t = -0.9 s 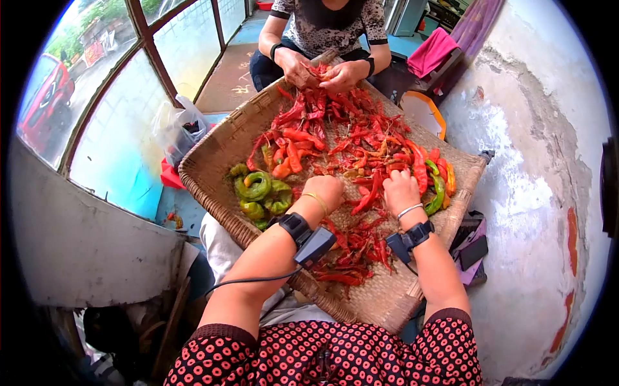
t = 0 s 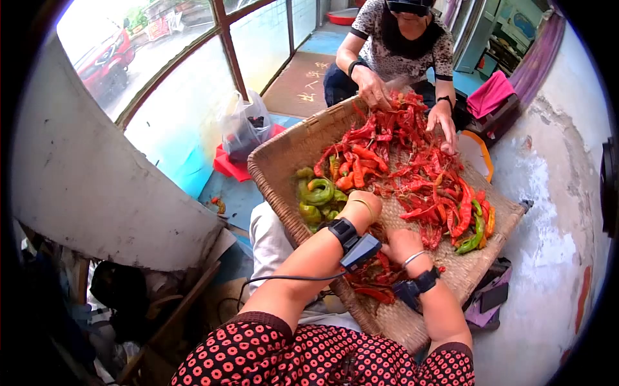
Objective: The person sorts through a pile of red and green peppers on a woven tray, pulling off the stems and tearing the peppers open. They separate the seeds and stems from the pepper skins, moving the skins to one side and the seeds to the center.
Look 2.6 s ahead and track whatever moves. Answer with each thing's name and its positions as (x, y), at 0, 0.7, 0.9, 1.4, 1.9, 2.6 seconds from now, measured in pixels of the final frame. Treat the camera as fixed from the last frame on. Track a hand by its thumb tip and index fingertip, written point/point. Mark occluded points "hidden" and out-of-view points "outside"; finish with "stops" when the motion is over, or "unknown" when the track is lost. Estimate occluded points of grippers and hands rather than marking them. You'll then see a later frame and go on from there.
red chili pepper: hidden hidden (407, 220) (412, 209) (446, 193) hidden
left hand: (372, 210)/(370, 209) (376, 214)/(374, 211) (391, 203)/(393, 198) (405, 219)/(421, 195) (379, 219)/(381, 210) (414, 203)/(412, 196)
right hand: (382, 244)/(392, 238) (377, 242)/(385, 240) (406, 231)/(406, 234) (412, 211)/(403, 217) (458, 197)/(452, 189) (420, 232)/(418, 228)

